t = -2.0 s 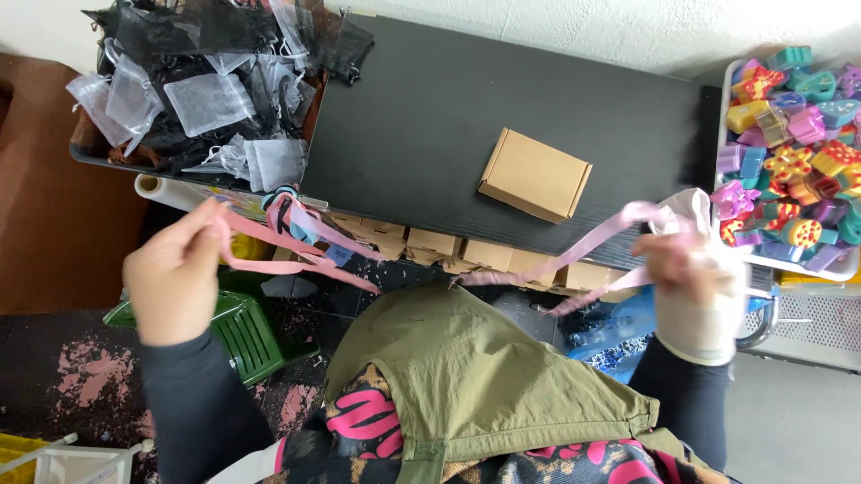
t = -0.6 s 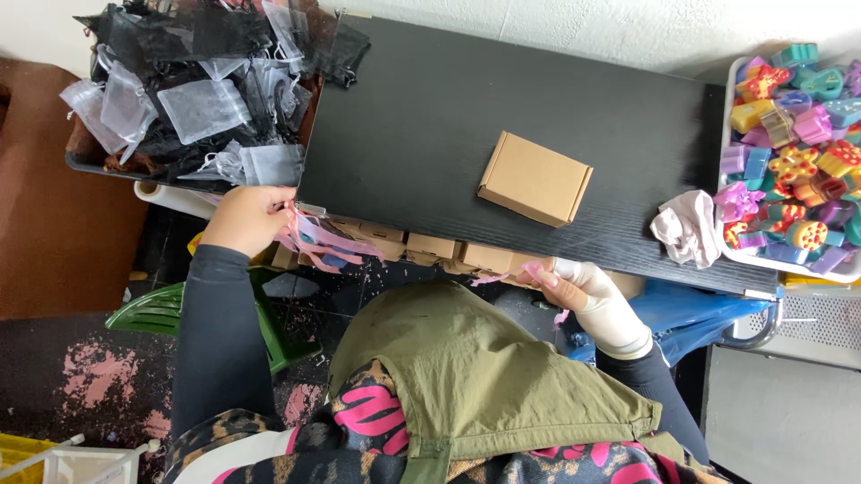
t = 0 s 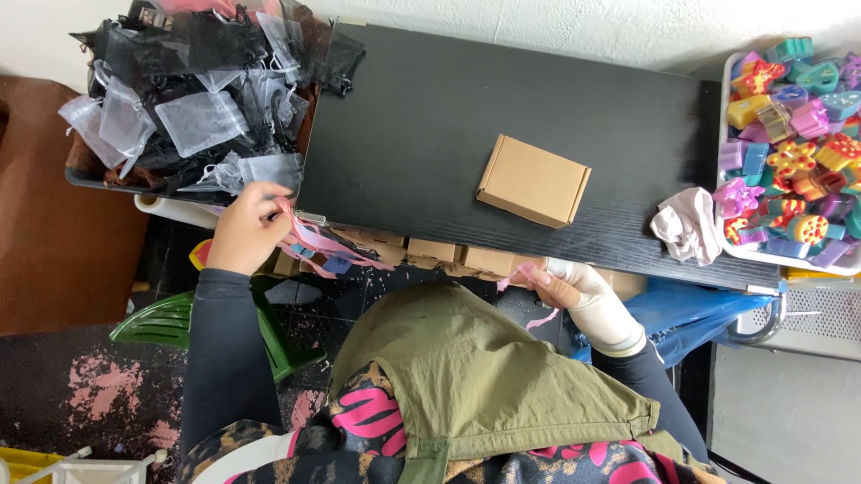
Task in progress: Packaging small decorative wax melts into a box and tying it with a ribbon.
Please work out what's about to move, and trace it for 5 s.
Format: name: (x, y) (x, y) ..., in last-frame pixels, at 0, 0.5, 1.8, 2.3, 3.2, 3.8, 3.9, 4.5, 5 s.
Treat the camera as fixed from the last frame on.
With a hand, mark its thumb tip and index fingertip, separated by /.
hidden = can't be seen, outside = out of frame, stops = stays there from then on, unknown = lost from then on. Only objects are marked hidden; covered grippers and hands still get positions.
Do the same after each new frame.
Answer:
closed brown cardboard box: (534, 181) (534, 181) (534, 181) (534, 181) (534, 181) (534, 181) (534, 181) (532, 180) (519, 243)
light pink sheer ribbon: (526, 273) (519, 276) (510, 281) (476, 270) (547, 287) (521, 247) (495, 252) (478, 246) (444, 293)
left hand: (289, 216)/(291, 195) (290, 218)/(286, 203) (287, 226)/(272, 196) (457, 284)/(479, 277) (546, 317)/(563, 279) (428, 234)/(442, 226) (413, 233)/(428, 218) (450, 241)/(463, 226) (473, 224)/(481, 199)
right hand: (534, 270)/(512, 281) (528, 275)/(508, 287) (513, 281)/(510, 296) (493, 291)/(491, 285) (535, 305)/(531, 291) (644, 263)/(653, 250) (619, 285)/(631, 252) (523, 226)/(568, 168) (590, 252)/(557, 201)

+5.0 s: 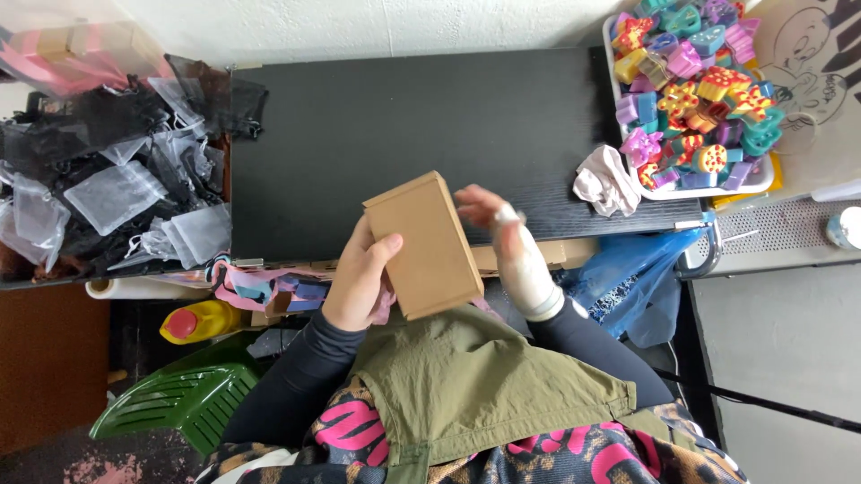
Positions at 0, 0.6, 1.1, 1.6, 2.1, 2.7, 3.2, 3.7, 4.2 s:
closed brown cardboard box: (424, 245) (413, 218) (438, 199) (438, 199) (439, 218) (430, 213) (427, 209) stops
light pink sheer ribbon: (383, 307) (486, 211) (502, 216) (499, 225) (506, 203) (534, 214) (499, 217) (450, 204) (450, 237)
left hand: (393, 234)/(399, 207) (398, 203)/(386, 181) (396, 198)/(362, 157) (519, 254)/(509, 162) (461, 270)/(478, 172) (447, 266)/(475, 211) (473, 262)/(471, 195) (451, 206)/(462, 169) (442, 199)/(428, 146)
right hand: (502, 234)/(470, 191) (540, 196)/(547, 222) (547, 196)/(561, 204) (469, 196)/(443, 182) (560, 154)/(519, 173) (606, 198)/(597, 166) (554, 243)/(574, 124) (404, 302)/(394, 264) (447, 194)/(442, 154)

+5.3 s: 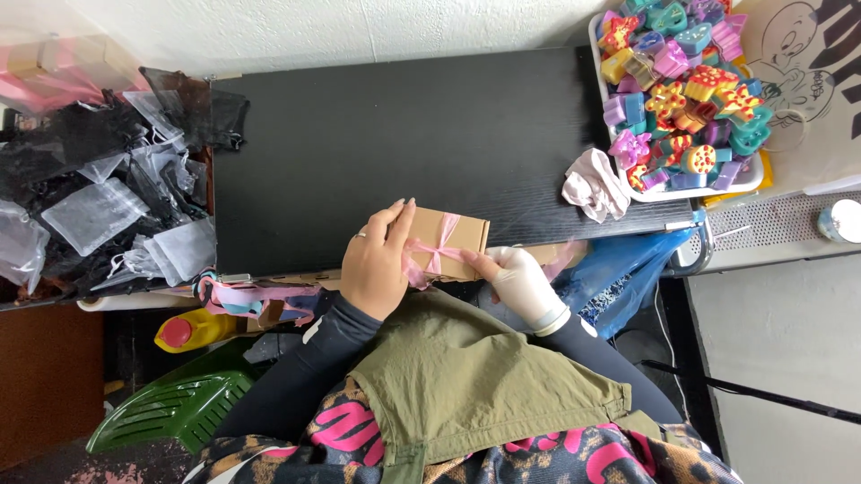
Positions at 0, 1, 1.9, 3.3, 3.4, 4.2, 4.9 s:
closed brown cardboard box: (441, 245) (535, 203) (433, 225) (434, 220) stops
light pink sheer ribbon: (437, 250) (520, 216) (439, 234) (436, 215) (433, 224) (441, 209) (451, 188)
left hand: (406, 239)/(408, 200) (459, 269)/(486, 264) (403, 220)/(396, 210) (425, 231)/(429, 210) (405, 205)/(403, 178) (440, 221)/(430, 212) (444, 211)/(430, 218)
right hand: (466, 255)/(469, 277) (483, 247)/(481, 205) (468, 230)/(480, 249) (474, 203)/(462, 220) (474, 204)/(477, 233) (474, 204)/(479, 235) (453, 204)/(472, 194)

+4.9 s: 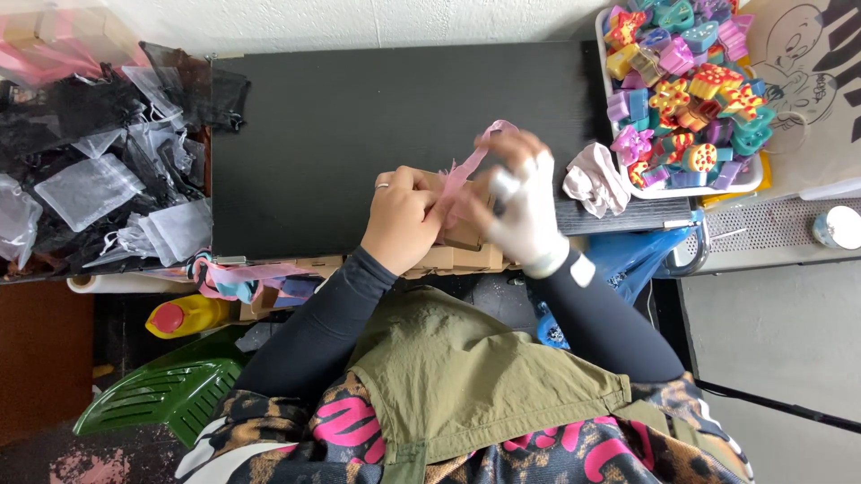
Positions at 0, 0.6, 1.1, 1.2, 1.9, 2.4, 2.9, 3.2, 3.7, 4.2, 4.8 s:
closed brown cardboard box: (445, 210) (447, 206) (446, 205) (454, 206) (425, 211) (442, 216) (441, 216) (440, 217) (443, 216) (446, 212) (453, 213)
light pink sheer ribbon: (457, 181) (455, 183) (455, 191) (456, 203) (421, 215) (436, 222) (431, 223) (434, 223) (437, 218) (439, 224) (459, 223)
left hand: (449, 204)/(434, 211) (449, 201)/(432, 213) (444, 210)/(433, 212) (452, 217)/(439, 209) (416, 222)/(380, 225) (408, 225)/(374, 240) (414, 257)/(399, 274) (430, 242)/(435, 236) (430, 224)/(447, 212) (441, 221)/(411, 219) (440, 222)/(446, 220)
right hand: (460, 198)/(480, 189) (455, 229)/(458, 204) (490, 298)/(491, 284) (491, 239)/(499, 223) (447, 214)/(463, 180) (469, 221)/(463, 201) (475, 231)/(445, 221) (474, 227)/(447, 224) (473, 228)/(453, 223) (474, 222)/(474, 217) (498, 187)/(501, 203)

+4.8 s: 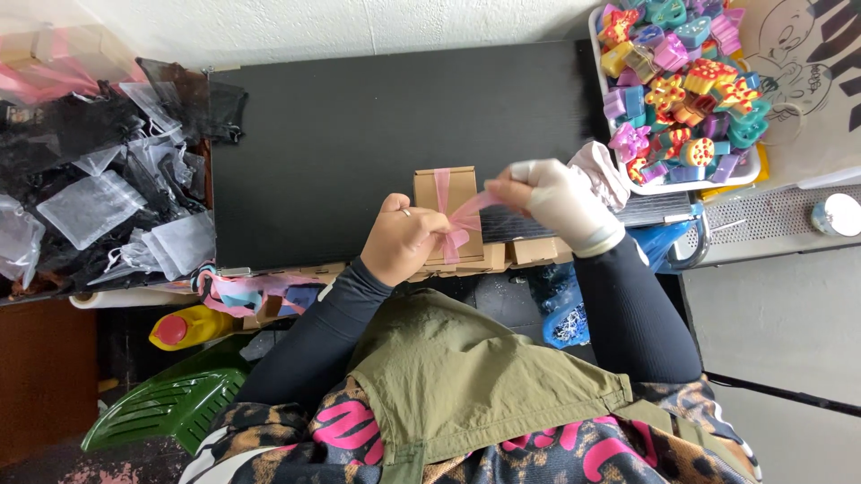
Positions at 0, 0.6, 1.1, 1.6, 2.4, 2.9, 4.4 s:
light pink sheer ribbon: (455, 225) (435, 216) (451, 226) (444, 220) (447, 220) (450, 220) (438, 232)
left hand: (436, 224)/(441, 222) (432, 212)/(435, 206) (451, 227)/(456, 226) (443, 217)/(444, 212) (402, 223)/(370, 219) (409, 227)/(383, 218) (403, 224)/(388, 203)
right hand: (492, 187)/(496, 203) (453, 240)/(461, 235) (460, 224)/(476, 219) (450, 240)/(444, 204) (485, 215)/(493, 217) (480, 213)/(484, 213) (445, 259)/(470, 247)

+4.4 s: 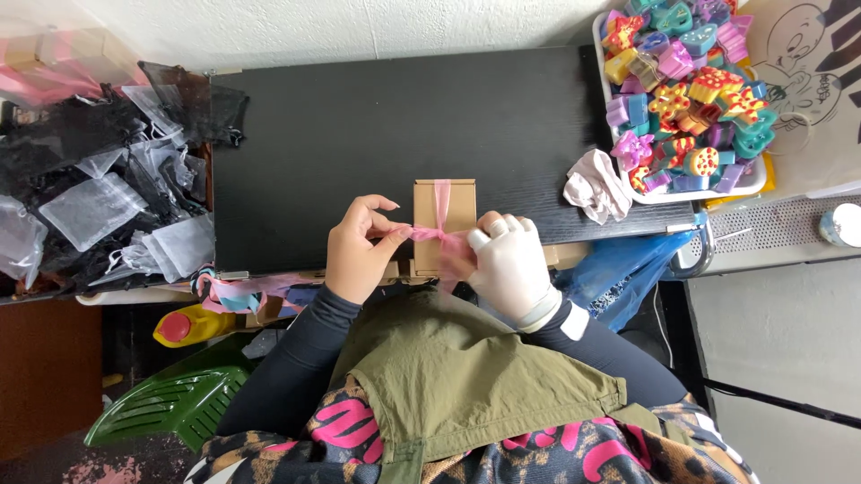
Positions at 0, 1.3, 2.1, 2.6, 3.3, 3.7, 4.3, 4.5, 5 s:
closed brown cardboard box: (444, 226) (440, 188) (525, 83) (570, 29) (576, 45) stops
light pink sheer ribbon: (443, 235) (431, 189) (521, 73) (563, 18) (575, 38) stops
empty cardboard box with hinged lid: hidden hidden hidden hidden (540, 253) (546, 255) (604, 302) (643, 298) (504, 198)
left hand: (407, 227)/(393, 206) (372, 162)/(368, 144) (482, 116)/(511, 88) (531, 63)/(559, 24) (445, 210)/(454, 169) (435, 225)/(437, 201) (433, 226)/(436, 213) (437, 234)/(436, 235) (486, 275)/(486, 221)
right hand: (449, 262)/(474, 250) (458, 275)/(459, 236) (524, 287)/(518, 285) (563, 283)/(553, 283) (524, 266)/(563, 235) (525, 265)/(575, 241) (629, 342)/(620, 276) (665, 356)/(653, 269) (504, 296)/(509, 218)

